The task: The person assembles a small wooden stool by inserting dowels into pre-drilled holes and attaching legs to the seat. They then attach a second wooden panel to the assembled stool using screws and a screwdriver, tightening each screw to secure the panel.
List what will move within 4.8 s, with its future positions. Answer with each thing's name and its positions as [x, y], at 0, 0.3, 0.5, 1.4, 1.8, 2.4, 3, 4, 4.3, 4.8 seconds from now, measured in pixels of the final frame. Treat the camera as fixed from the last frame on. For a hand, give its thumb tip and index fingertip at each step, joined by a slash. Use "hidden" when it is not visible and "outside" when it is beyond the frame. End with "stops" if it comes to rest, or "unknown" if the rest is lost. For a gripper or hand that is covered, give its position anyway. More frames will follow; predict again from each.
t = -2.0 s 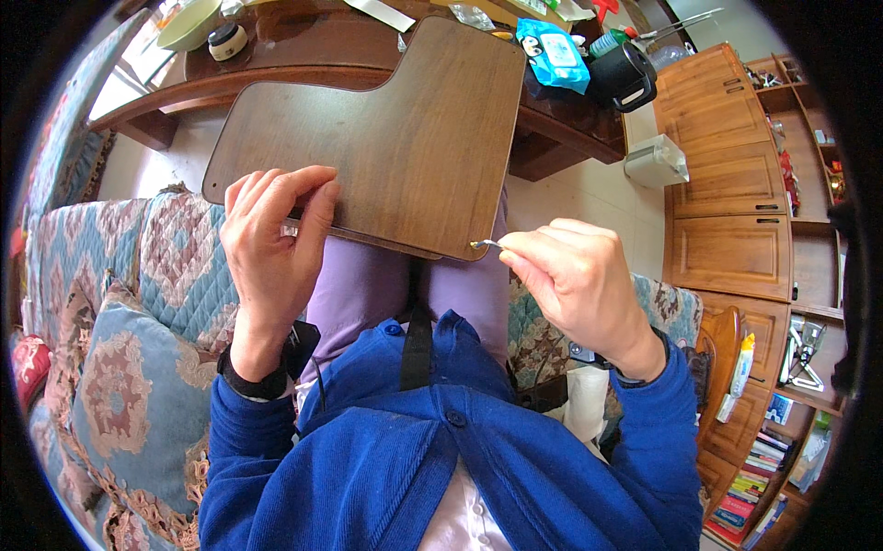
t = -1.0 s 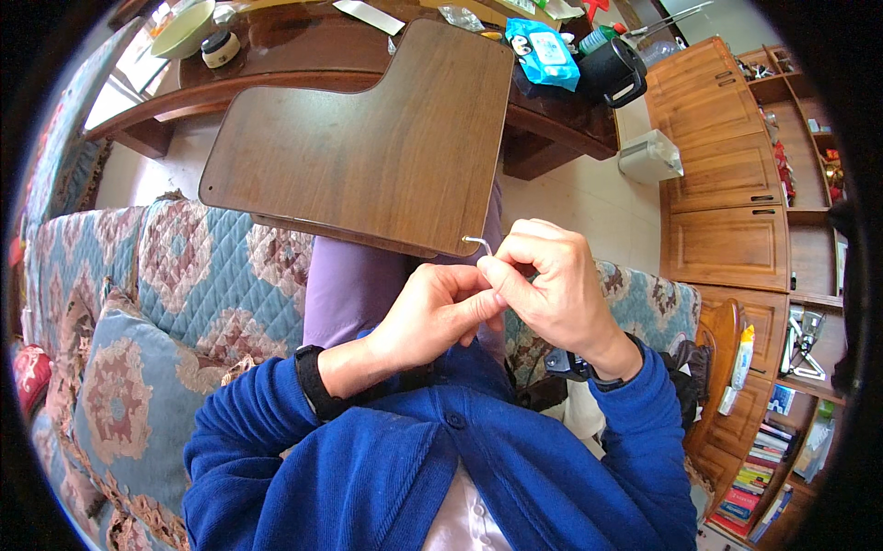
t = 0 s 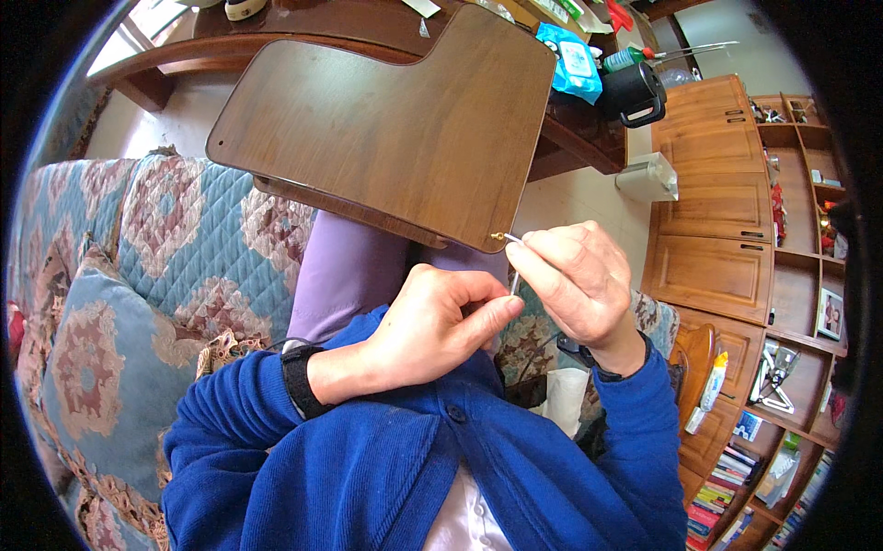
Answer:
silver hex key: [519, 273] [517, 276] [517, 275] [478, 233] [475, 215] [500, 226] [509, 234] [501, 270] [479, 270] [446, 228]
brass screw: [498, 237] [497, 237] hidden hidden hidden hidden [493, 239] [479, 240] [474, 240] [459, 242]
left hand: [521, 304]/[506, 321] [524, 306]/[508, 325] [521, 303]/[505, 325] [445, 239]/[433, 237] [457, 181]/[424, 191] [508, 180]/[482, 173] [476, 160]/[473, 145] [493, 314]/[453, 308] [475, 308]/[450, 300] [405, 214]/[408, 204]

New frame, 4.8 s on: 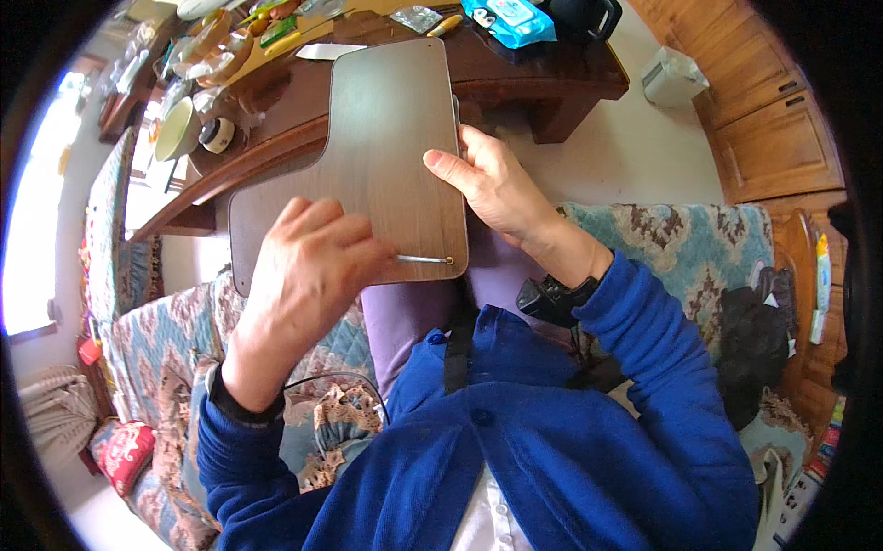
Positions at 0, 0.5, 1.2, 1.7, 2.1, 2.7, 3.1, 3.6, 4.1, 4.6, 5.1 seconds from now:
wooden stool with L-shaped panel: [381, 186] [375, 152] [351, 178] [358, 172] [352, 176] [350, 178] [358, 179] [363, 156] [358, 180] stops
silver hex key: [421, 259] [453, 243] [426, 279] [446, 242] [442, 230] [448, 261] [415, 265] [472, 249] [506, 258] [435, 278] [419, 262]
left hand: [380, 265]/[378, 257] [441, 217]/[419, 210] [452, 345]/[430, 316] [462, 205]/[420, 217] [445, 184]/[404, 215] [483, 310]/[458, 313] [389, 276]/[371, 273] [462, 229]/[455, 225] [498, 311]/[489, 279] [455, 322]/[431, 328] [399, 276]/[385, 268]
right hand: [424, 153]/[420, 152] [420, 155]/[438, 157] [411, 152]/[409, 147] [410, 157]/[409, 149] [410, 155]/[406, 149] [408, 154]/[409, 147] stops

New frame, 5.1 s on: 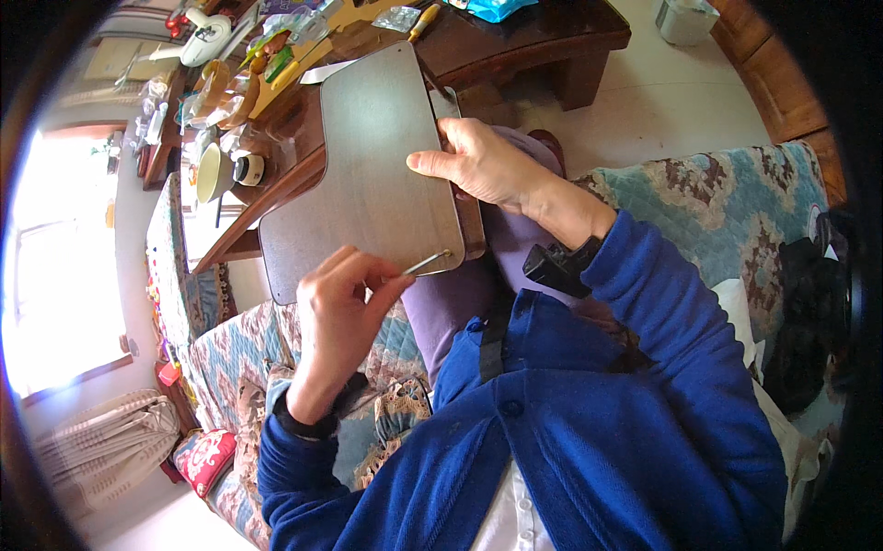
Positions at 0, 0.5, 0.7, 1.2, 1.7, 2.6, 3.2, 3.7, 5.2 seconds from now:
wooden stool with L-shaped panel: [370, 193] [374, 170] [361, 185] [369, 192] [367, 196] [378, 161] [366, 182] [367, 202] [369, 197]
silver hex key: [424, 263] [441, 220] [454, 220] [484, 221] [443, 269] [432, 241] hidden hidden [453, 289]
left hand: [406, 279]/[391, 274] [426, 214]/[417, 218] [481, 233]/[466, 232] [497, 253]/[480, 225] [484, 293]/[468, 297] [394, 222]/[387, 222] [455, 210]/[438, 215] [507, 258]/[494, 261] [473, 296]/[436, 296]
right hand: [406, 161]/[405, 155] [405, 159]/[414, 153] [401, 167]/[405, 161] [400, 159]/[401, 154] [393, 163]/[404, 157] [404, 174]/[405, 164] [403, 174]/[411, 173] [399, 173]/[405, 166] [400, 177]/[410, 165]

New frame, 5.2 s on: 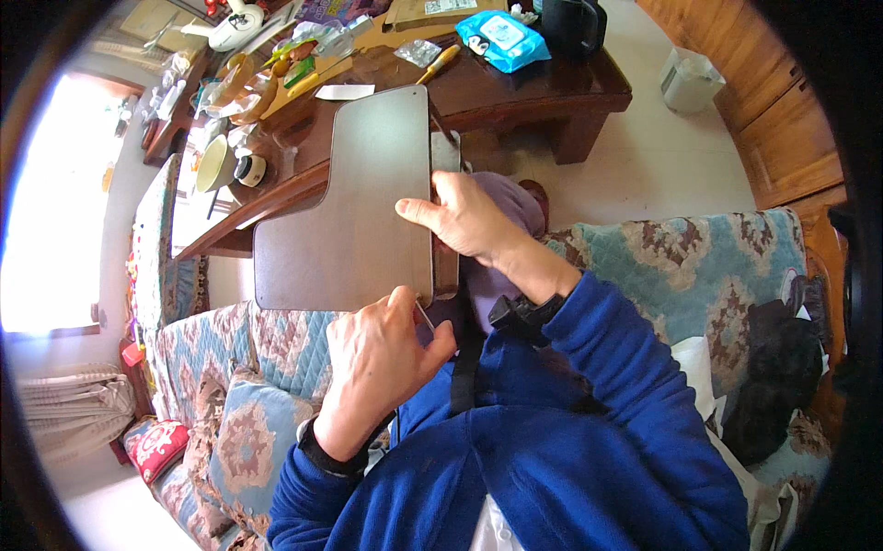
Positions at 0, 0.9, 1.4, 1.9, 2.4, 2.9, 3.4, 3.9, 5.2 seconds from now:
wooden stool with L-shaped panel: [362, 220] [381, 204] [361, 216] [368, 210] [364, 217] [361, 215] [380, 190] [369, 214] [354, 209]
silver hex key: [425, 317] [423, 271] [435, 284] [448, 297] [427, 307] [424, 294] [421, 281] [417, 268] [401, 293]
brass screw: hidden [437, 297] [433, 289] [429, 281] [419, 291] [432, 288] [445, 284] hidden hidden
left hand: [442, 326]/[408, 321] [400, 256]/[388, 247] [426, 272]/[412, 267] [396, 374]/[375, 366] [445, 316]/[406, 317] [391, 311]/[387, 302] [417, 278]/[420, 268] [442, 293]/[398, 289] [402, 307]/[383, 299]
right hand: [393, 206]/[404, 197] [409, 210]/[420, 204] [392, 205]/[415, 201] [406, 190]/[407, 189] [402, 201]/[419, 200] [393, 204]/[411, 204] [406, 202]/[425, 192] [417, 168]/[419, 178] [421, 75]/[421, 86]

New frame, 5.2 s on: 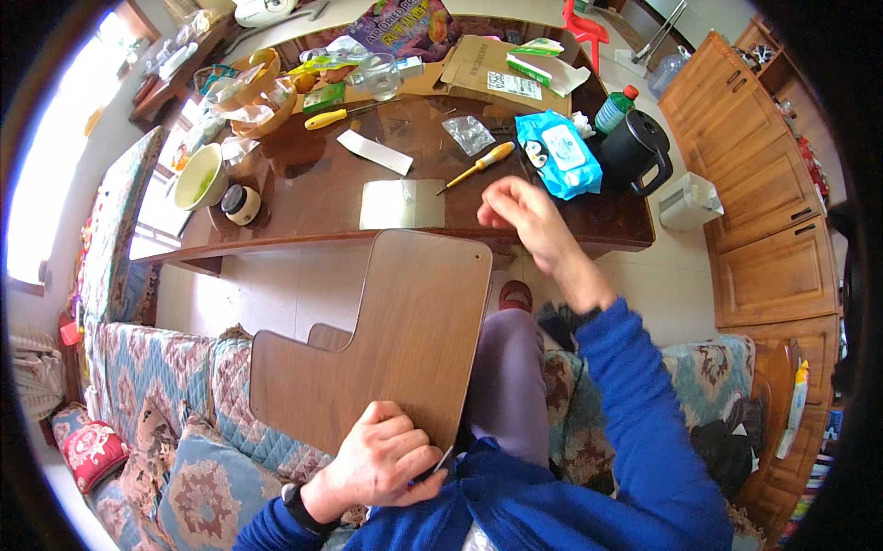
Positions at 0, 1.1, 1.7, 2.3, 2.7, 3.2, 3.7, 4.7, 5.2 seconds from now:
wooden stool with L-shaped panel: [393, 351] [410, 357] [410, 357] [375, 350] [416, 339] [435, 332] [444, 315] [434, 314] [441, 316]
silver hex key: [444, 459] [476, 452] [484, 450] [436, 453] [511, 413] stops
brass screw: hidden [466, 188] [488, 247] [440, 239] [440, 239] [435, 226] [443, 236] [446, 239] [461, 232]
left hand: [442, 470]/[425, 462] [466, 476]/[443, 471] [472, 477]/[447, 472] [421, 471]/[400, 469] [386, 428]/[361, 416] [420, 240]/[423, 217] [422, 234]/[434, 222] [427, 227]/[434, 220] [445, 217]/[448, 212]
right hand: [490, 194]/[481, 202] [480, 187]/[481, 192] [493, 237]/[499, 246] [453, 225]/[454, 224] [438, 266]/[431, 237] [434, 254]/[428, 238] [443, 259]/[441, 236] [457, 253]/[442, 240] [460, 252]/[449, 232]

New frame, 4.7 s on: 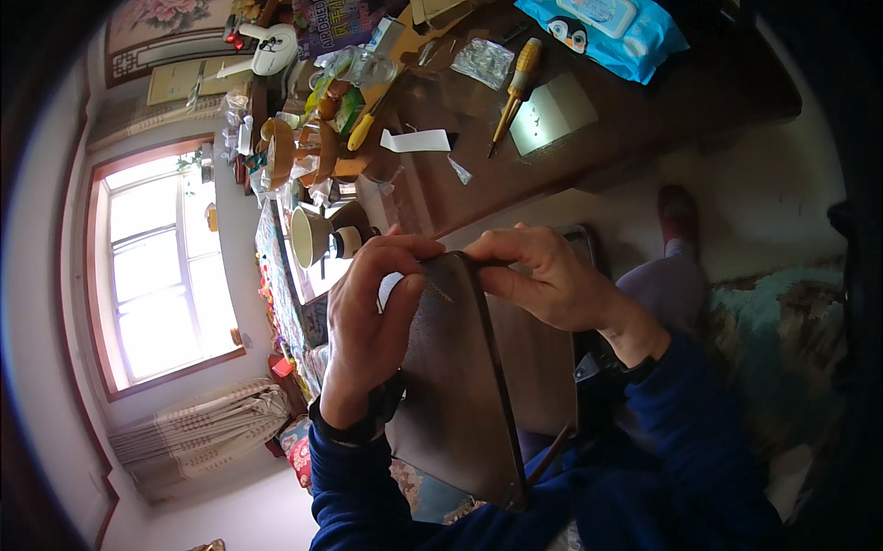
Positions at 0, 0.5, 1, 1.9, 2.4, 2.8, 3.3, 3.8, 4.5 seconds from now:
wooden stool with L-shaped panel: [448, 379] [453, 382] [451, 387] [452, 386] [452, 384] [451, 384] [450, 382] [453, 382] [466, 376]
brass screw: [437, 287] [450, 271] [450, 270] [439, 274] [438, 272] [439, 274] [440, 273] [442, 268] [460, 264]
left hand: [416, 277]/[414, 271] [427, 257]/[428, 249] [423, 259]/[415, 258] [432, 280]/[414, 289] [430, 287]/[412, 293] [430, 289]/[412, 295] [428, 285]/[413, 294] [430, 281]/[417, 283] [448, 280]/[430, 273]
right hand: [471, 285]/[454, 271] [474, 283]/[450, 264] [475, 278]/[455, 263] [474, 279]/[454, 261] [474, 278]/[452, 259] [476, 277]/[454, 260] [475, 276]/[452, 260] [475, 275]/[449, 255] [484, 271]/[467, 251]

